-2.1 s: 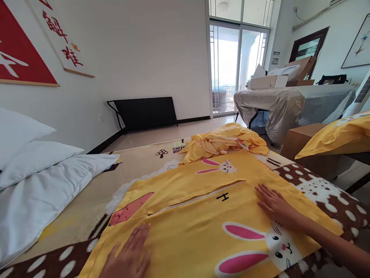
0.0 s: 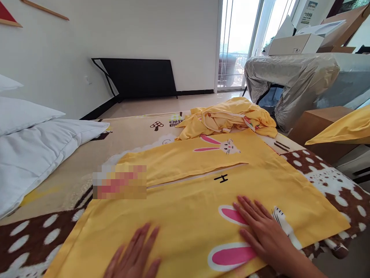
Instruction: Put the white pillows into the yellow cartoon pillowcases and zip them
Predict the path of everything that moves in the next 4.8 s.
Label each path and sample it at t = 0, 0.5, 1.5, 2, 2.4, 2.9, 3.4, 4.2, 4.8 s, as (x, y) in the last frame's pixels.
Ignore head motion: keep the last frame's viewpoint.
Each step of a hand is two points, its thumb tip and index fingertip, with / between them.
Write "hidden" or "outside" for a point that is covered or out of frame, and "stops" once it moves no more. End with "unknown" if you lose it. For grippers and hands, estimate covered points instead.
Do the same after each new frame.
yellow rabbit-print pillowcase: (199, 205) (197, 210) (195, 190) (196, 191) (197, 191) (196, 192) (196, 192) (195, 190) (190, 191)
left hand: (148, 264)/(155, 233) (125, 246)/(137, 215) (161, 155)/(156, 149) (128, 163)/(121, 158) (126, 162)/(123, 158) (162, 160)/(162, 151) (166, 163)/(165, 157) (163, 163)/(162, 156) (167, 163)/(170, 157)
right hand: (243, 231)/(234, 204) (258, 195)/(255, 175) (213, 145)/(213, 139) (239, 140)/(241, 135) (240, 139)/(243, 134) (242, 139)/(246, 134) (242, 139)/(246, 135) (209, 155)/(206, 148) (174, 144)/(179, 140)

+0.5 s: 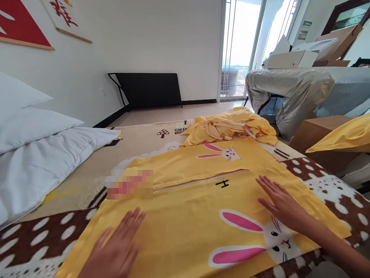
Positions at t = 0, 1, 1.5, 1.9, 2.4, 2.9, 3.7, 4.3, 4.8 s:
yellow rabbit-print pillowcase: (199, 212) (197, 195) (199, 195) (199, 196) (198, 197) (198, 197) (198, 195) (192, 195) (193, 197)
left hand: (134, 243)/(144, 215) (166, 160)/(162, 155) (136, 167)/(131, 162) (135, 166)/(132, 163) (168, 164)/(168, 157) (171, 168)/(170, 162) (168, 167)/(168, 161) (172, 167)/(175, 162) (171, 167)/(174, 162)
right hand: (258, 199)/(255, 180) (215, 151)/(216, 146) (240, 147)/(242, 142) (241, 146)/(244, 141) (243, 146)/(247, 141) (243, 146)/(247, 142) (211, 160)/(208, 154) (178, 150)/(184, 146) (172, 157)/(173, 151)

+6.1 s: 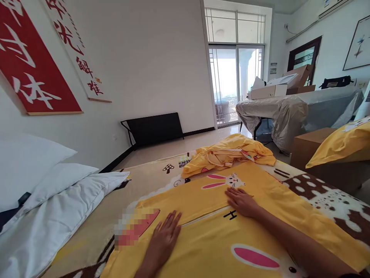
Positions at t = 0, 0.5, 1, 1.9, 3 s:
yellow rabbit-print pillowcase: (211, 236) (214, 239) (214, 247) (217, 238) (220, 236)
right hand: (230, 202)/(226, 194) (289, 223)/(282, 207) (261, 241)/(254, 227) (215, 228)/(211, 218) (218, 256)/(224, 259)

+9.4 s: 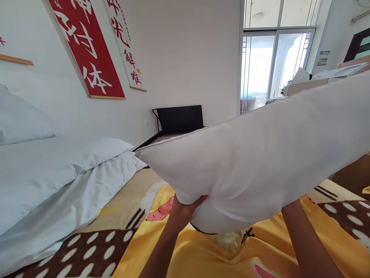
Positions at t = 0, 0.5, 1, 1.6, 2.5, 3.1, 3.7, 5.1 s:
yellow rabbit-print pillowcase: (225, 251) (225, 251) (225, 251) (225, 251) (220, 262) (218, 268) (213, 257) (218, 258)
white pillow with dark band: (251, 162) (257, 167) (263, 176) (269, 177) (255, 179) (258, 177) (254, 162) (250, 160)
left hand: (207, 193)/(197, 178) (211, 197)/(200, 182) (224, 205)/(222, 198) (224, 204)/(217, 187) unknown

